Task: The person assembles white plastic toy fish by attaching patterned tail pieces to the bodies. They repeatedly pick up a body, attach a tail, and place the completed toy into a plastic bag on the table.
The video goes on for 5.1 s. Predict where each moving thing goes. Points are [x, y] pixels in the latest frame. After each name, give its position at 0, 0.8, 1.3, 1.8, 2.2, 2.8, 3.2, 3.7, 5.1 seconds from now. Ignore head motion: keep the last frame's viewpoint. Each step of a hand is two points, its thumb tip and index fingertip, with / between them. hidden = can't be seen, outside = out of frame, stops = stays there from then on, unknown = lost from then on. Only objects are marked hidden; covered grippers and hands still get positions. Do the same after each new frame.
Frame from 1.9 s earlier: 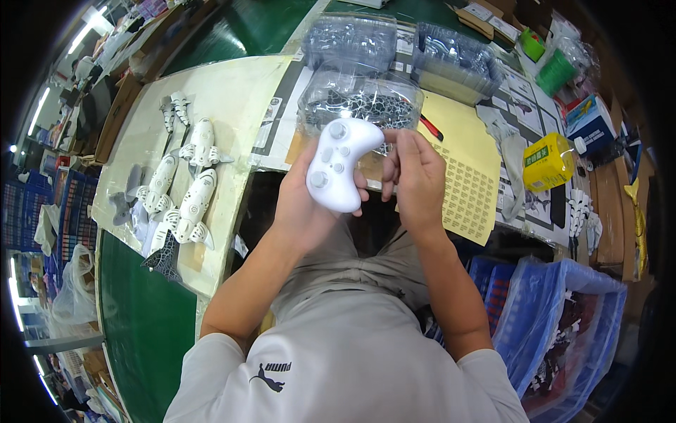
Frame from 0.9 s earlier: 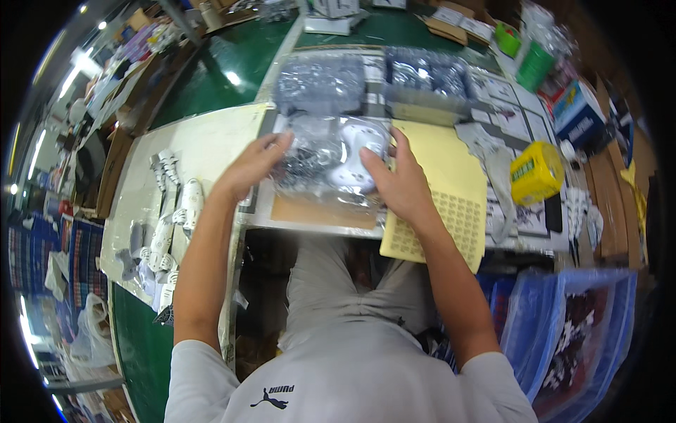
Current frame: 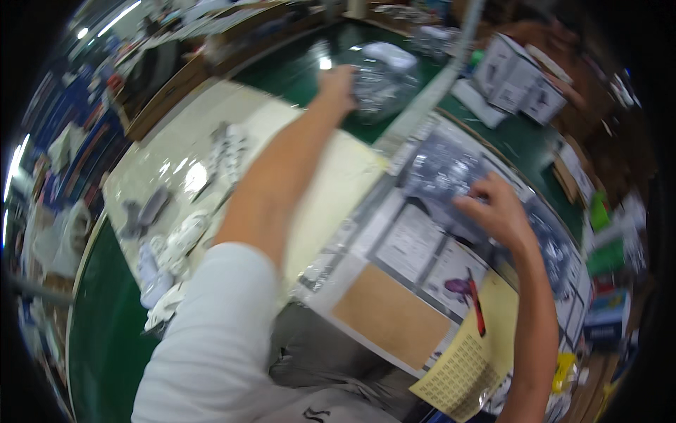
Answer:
white game controller: [389, 56] [416, 61] [416, 61] [416, 61] [416, 61] [416, 61] [416, 61] hidden hidden
clear blister pack with toy fish: [380, 87] [398, 67] [398, 67] [398, 67] [398, 67] [398, 67] [398, 67] [398, 67] hidden
white toy fish body: [245, 237] [245, 237] [250, 238] [189, 198] [186, 186] [326, 297] [333, 309] [342, 317] [313, 375]
patterned toy fish tail: [237, 148] [237, 148] [237, 148] [255, 111] [342, 252] [405, 379] [419, 374] [436, 369] [400, 378]
clear plastic blister tray: [444, 174] [420, 249] [409, 249] stops
left hand: [352, 64]/[351, 66] [193, 193]/[191, 193] [259, 236]/[259, 225] [172, 185]/[207, 180] [150, 161]/[193, 156] [290, 291]/[351, 269] [311, 351]/[343, 280] [327, 358]/[336, 304] outside/[369, 370]
right hand: [462, 204]/[475, 204] [476, 216]/[476, 232] [256, 143]/[272, 140] [238, 119]/[251, 116] [360, 209]/[337, 199] [374, 392]/[416, 350] [389, 388]/[423, 347] [415, 378]/[429, 347] [399, 392]/[396, 366]

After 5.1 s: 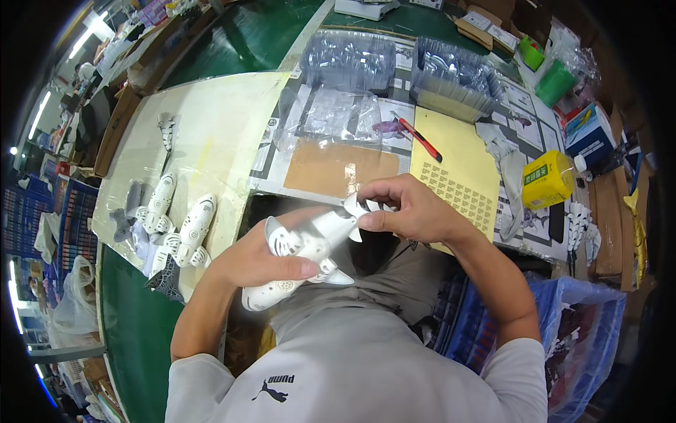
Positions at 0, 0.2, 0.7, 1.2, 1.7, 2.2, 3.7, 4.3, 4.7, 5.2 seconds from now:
white toy fish body: [296, 259] [324, 210] [321, 115] [340, 141] [337, 129] [329, 129] stops
patterned toy fish tail: [361, 209] [409, 191] [337, 96] [347, 119] [362, 127] stops
clear plastic blister tray: [333, 122] [333, 122] [326, 121] [351, 150] [351, 134] [342, 140] stops
clear plastic blister lid: hidden hidden hidden hidden [448, 70] [459, 74] [338, 120] stops
white game controller: [134, 198] [134, 198] [134, 198] [134, 198] [134, 198] hidden hidden [135, 151] [316, 141] [400, 181]
left hand: [314, 270]/[327, 211] [291, 175]/[318, 165] [310, 156]/[299, 144] [316, 131]/[317, 103] [321, 131]/[330, 103] [430, 107]/[444, 99] [185, 129]/[164, 140] [133, 141]/[149, 144] [292, 101]/[348, 120] [364, 138]/[410, 159]
right hand: [364, 218]/[354, 203] [404, 193]/[380, 177] [353, 105]/[335, 78] [344, 136]/[351, 112] [444, 76]/[450, 71] [445, 78]/[451, 88] [438, 82]/[429, 80] [388, 137]/[382, 145] [356, 91]/[333, 102] [425, 138]/[407, 136]

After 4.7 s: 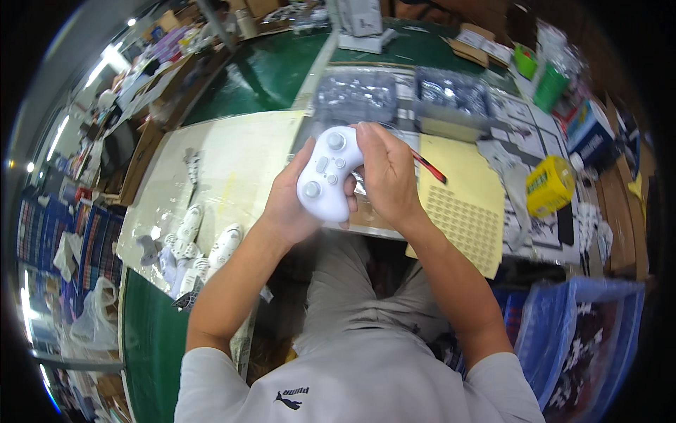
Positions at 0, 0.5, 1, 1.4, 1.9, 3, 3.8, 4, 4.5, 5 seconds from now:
white toy fish body: [342, 162] [342, 162] [342, 162] [342, 162] [336, 154] [252, 81] [274, 53] stops
clear plastic blister tray: [364, 190] [364, 190] [364, 190] [364, 190] [350, 159] [260, 80] [277, 51] stops
clear plastic blister lid: [349, 153] [349, 153] [349, 153] [349, 153] [350, 149] [261, 76] [276, 44] stops
white game controller: [328, 172] [403, 202] [410, 203] [397, 200] [389, 143] [259, 59] [283, 38] stops
clear plastic blister tray: hidden hidden hidden hidden hidden hidden [350, 99] [353, 100] [350, 73] [368, 154]
left hand: [307, 139]/[356, 153] [372, 168]/[414, 183] [405, 233]/[402, 177] [401, 234]/[376, 179] [302, 125]/[293, 126] [227, 90]/[233, 90] [329, 117]/[327, 102] [341, 129]/[344, 110] [340, 132]/[343, 113] [169, 204]/[170, 204]
right hand: [360, 127]/[342, 138] [424, 162]/[410, 162] [412, 213]/[418, 165] [420, 208]/[426, 161] [386, 128]/[390, 109] [433, 211]/[434, 201] [347, 113]/[359, 111] [350, 108]/[360, 107] [369, 58]/[368, 57] [380, 117]/[382, 128]

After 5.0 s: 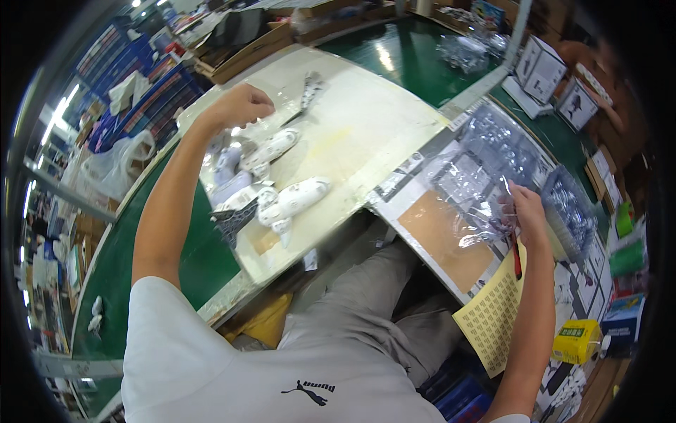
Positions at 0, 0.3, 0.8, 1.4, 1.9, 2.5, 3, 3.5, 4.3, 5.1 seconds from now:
clear plastic blister tray: [472, 199] [489, 199] [478, 190] [471, 193] stops
white toy fish body: [268, 151] [271, 150] [285, 116] [167, 175] [209, 122] [404, 186] [399, 195] [389, 258] [385, 238] [404, 225]
patterned toy fish tail: [309, 92] [309, 92] [309, 92] [312, 100] [377, 47] [471, 264] [460, 251] [455, 251] [392, 152] [459, 167]
toy fish body with dark patterned back: [95, 324] [95, 324] [95, 324] [95, 324] [95, 324] [95, 324] [95, 324] [95, 324] [136, 251] [255, 142]
white game controller: [97, 306] [97, 306] [97, 306] [97, 306] [97, 306] [97, 306] [97, 306] [97, 306] [146, 229] [302, 118]
left hand: [271, 112]/[269, 112] [276, 149]/[272, 133] [297, 124]/[298, 113] [141, 162]/[165, 148] [186, 113]/[212, 96] [387, 170]/[407, 152] [385, 194]/[399, 161] [365, 306]/[382, 246] [139, 265]/[132, 220] [285, 140]/[311, 103]
right hand: [509, 182]/[502, 190] [524, 187]/[521, 192] [496, 177]/[493, 187] [310, 86]/[323, 81] [380, 40]/[395, 33] [456, 276]/[470, 232] [447, 260]/[460, 237] [488, 227]/[467, 220] [412, 232]/[377, 206] [429, 216]/[399, 204]

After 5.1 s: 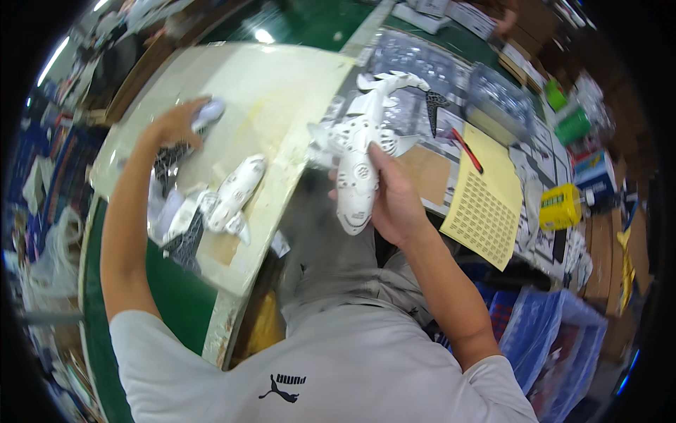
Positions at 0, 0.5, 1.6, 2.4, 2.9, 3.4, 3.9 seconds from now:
clear plastic blister tray: [396, 116] [396, 116] [396, 116] [398, 119] [396, 138] [408, 125] [411, 127]
white toy fish body: [357, 164] [365, 183] [386, 247] [461, 107] [401, 121] [411, 119] [409, 119]
patterned toy fish tail: [391, 87] [438, 107] [455, 211] [488, 113] [415, 108] [430, 92] [451, 124]
toy fish body with dark patterned back: [171, 157] [187, 147] stops
left hand: [199, 142]/[212, 95] [394, 188]/[378, 137] [433, 255]/[434, 204] [413, 135]/[393, 104] [444, 182]/[439, 158] [400, 105]/[396, 84] [401, 105]/[403, 89]
right hand: [378, 145]/[342, 147] [390, 196]/[372, 190] [462, 212]/[444, 205] [462, 127]/[463, 101] [417, 118]/[412, 100] [425, 102]/[432, 95] [446, 135]/[452, 124]

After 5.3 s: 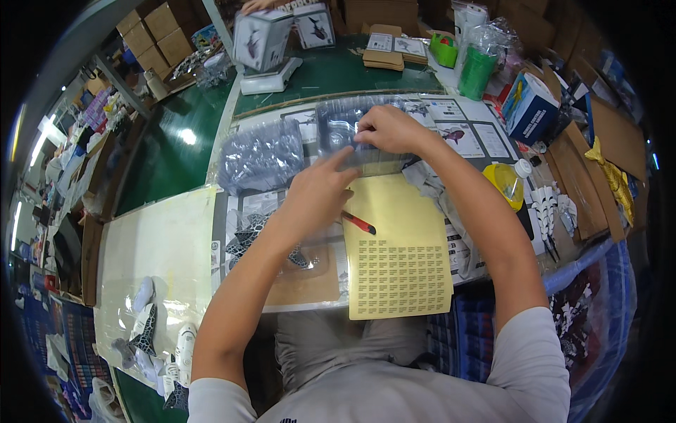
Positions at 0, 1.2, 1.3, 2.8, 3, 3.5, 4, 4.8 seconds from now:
clear plastic blister tray: [277, 241] [277, 241] [277, 241] [277, 241] [277, 241] [277, 241] [277, 241] [259, 235]
patterned toy fish tail: [296, 254] [296, 254] [296, 254] [296, 254] [296, 254] [296, 254] [296, 254] [283, 227]
clear plastic blister lid: [359, 132] [268, 227] [268, 227] [268, 227] [268, 227] [268, 227] [268, 227] [255, 226]
white game controller: [144, 363] [144, 363] [145, 362] [261, 310] [271, 307] [291, 301] [298, 289] [291, 206]
left hand: [344, 193]/[355, 177] [163, 246]/[158, 240] [143, 268]/[138, 264] [243, 317]/[255, 284] [294, 328]/[250, 293] [303, 336]/[266, 298] [299, 320]/[282, 294] [221, 229]/[224, 205]
right hand: [360, 139]/[364, 137] [323, 144]/[326, 143] [332, 144]/[333, 144] [287, 265]/[276, 268] [282, 311]/[275, 268] [298, 288]/[297, 267] [303, 280]/[307, 253] [276, 201]/[292, 160]

